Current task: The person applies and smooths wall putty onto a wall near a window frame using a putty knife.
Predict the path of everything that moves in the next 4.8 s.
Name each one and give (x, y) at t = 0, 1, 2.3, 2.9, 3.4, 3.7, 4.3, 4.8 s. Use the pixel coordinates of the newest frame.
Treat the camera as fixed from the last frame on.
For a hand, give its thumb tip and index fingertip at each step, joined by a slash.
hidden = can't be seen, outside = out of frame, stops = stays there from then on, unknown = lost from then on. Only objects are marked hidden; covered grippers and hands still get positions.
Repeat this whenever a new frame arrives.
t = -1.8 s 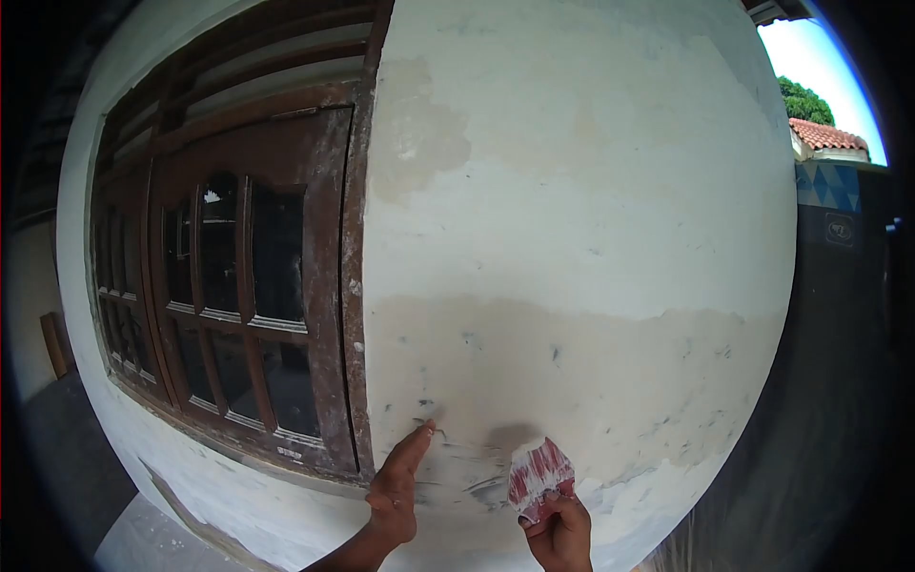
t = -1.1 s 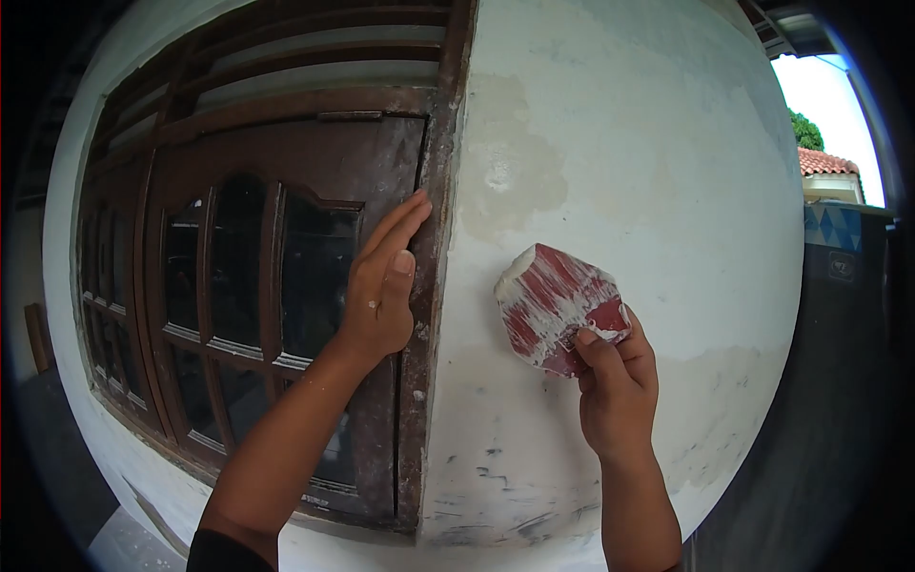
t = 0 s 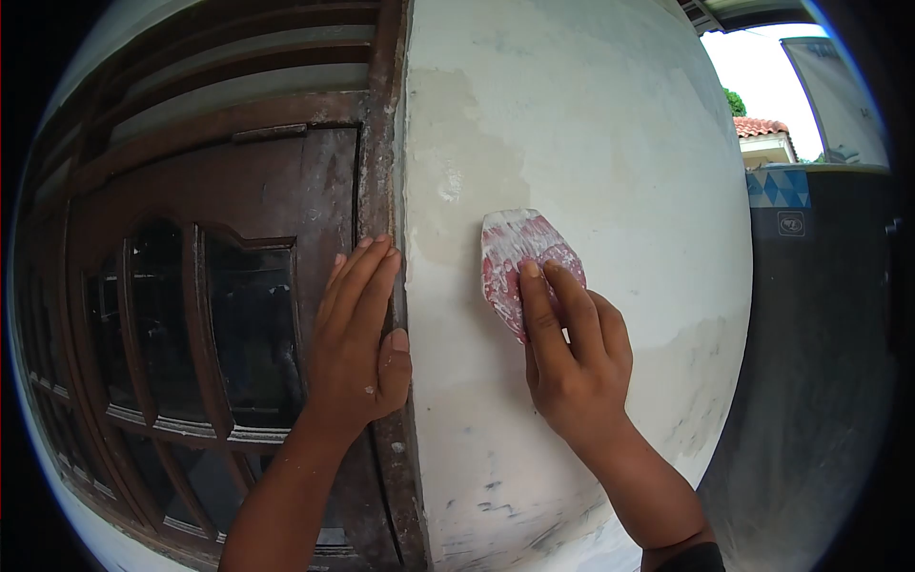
red plastic putty scraper: (529, 270) (538, 260) (545, 246) (496, 333) (490, 347) (515, 206) (492, 269) (489, 311)
right hand: (540, 318)/(532, 266) (547, 320)/(538, 266) (554, 305)/(547, 254) (513, 371)/(498, 333) (512, 375)/(490, 336) (530, 253)/(517, 198) (512, 306)/(494, 256) (516, 340)/(493, 295)

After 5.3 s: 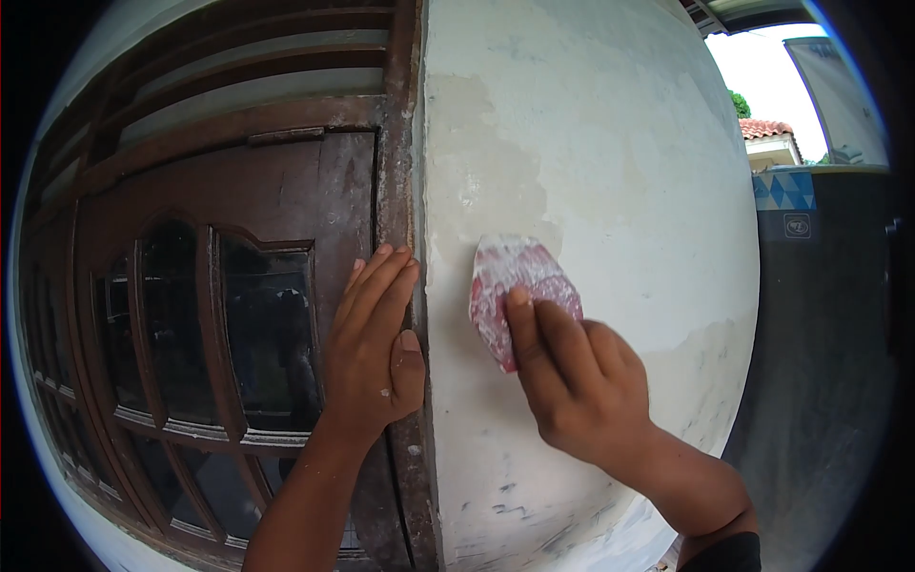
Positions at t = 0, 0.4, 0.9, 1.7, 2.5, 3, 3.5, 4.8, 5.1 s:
red plastic putty scraper: (522, 297) (523, 353) (543, 324) (500, 373) (575, 525) outside (676, 571) outside outside
left hand: (405, 334)/(409, 266) (405, 334)/(411, 267) (413, 326)/(415, 266) (400, 328)/(406, 268) (377, 395)/(395, 318) outside outside outside outside
right hand: (543, 342)/(528, 290) (547, 379)/(533, 337) (554, 368)/(546, 314) (521, 402)/(499, 357) (586, 547)/(580, 545) outside (687, 571)/(682, 569) outside outside

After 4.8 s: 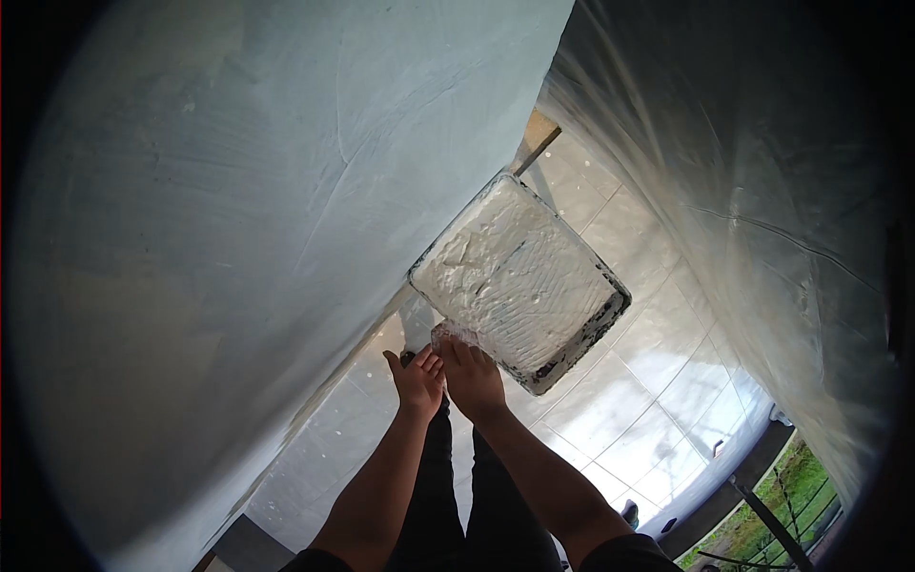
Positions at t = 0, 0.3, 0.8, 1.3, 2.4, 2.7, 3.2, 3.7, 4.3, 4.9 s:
red plastic putty scraper: (452, 340) (490, 328) (482, 311) (474, 311) (489, 452) hidden hidden hidden hidden hidden
left hand: (381, 351)/(431, 347) (383, 340)/(436, 336) (401, 329)/(455, 328) (404, 331)/(457, 330) (265, 547)/(347, 457) unknown
right hand: (449, 365)/(449, 343) (499, 341)/(498, 326) (486, 296)/(493, 298) (474, 288)/(482, 298) (532, 451)/(491, 404) unknown

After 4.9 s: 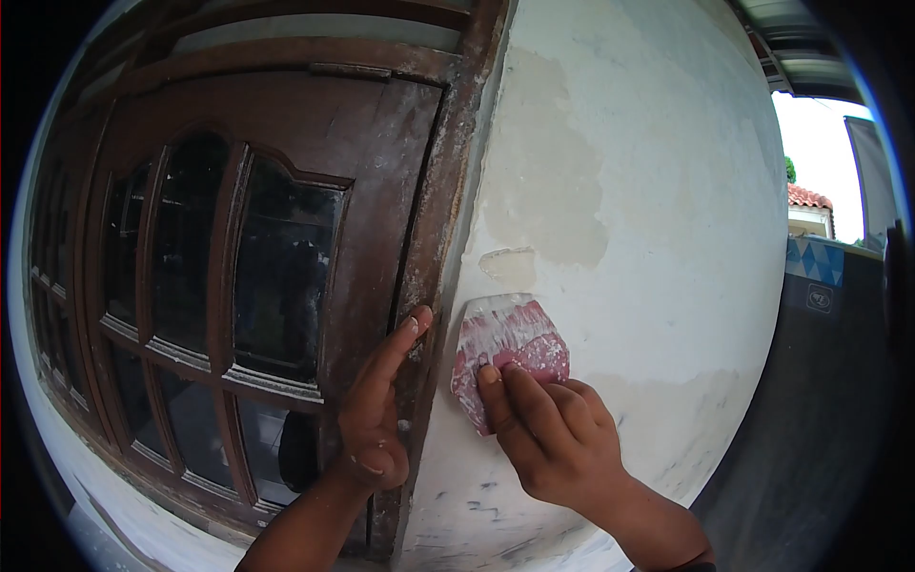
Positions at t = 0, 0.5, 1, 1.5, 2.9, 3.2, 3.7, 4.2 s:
red plastic putty scraper: (508, 357) (516, 389) (553, 377) (564, 357) (580, 388) (598, 445) (603, 426) (611, 422)
right hand: (511, 410)/(497, 368) (512, 436)/(499, 405) (544, 429)/(530, 395) (554, 424)/(538, 387) (560, 460)/(549, 428) (575, 491)/(570, 473) (584, 479)/(570, 458) (588, 472)/(575, 455)

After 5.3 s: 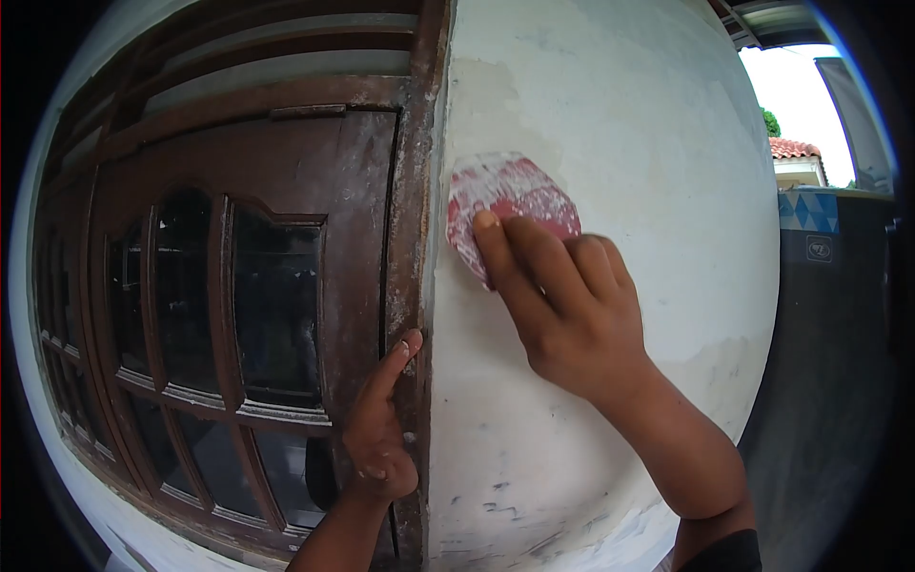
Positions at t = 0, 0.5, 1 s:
red plastic putty scraper: (510, 216) (521, 279) (524, 367)
right hand: (517, 282)/(497, 227) (535, 338)/(510, 292) (531, 418)/(504, 391)

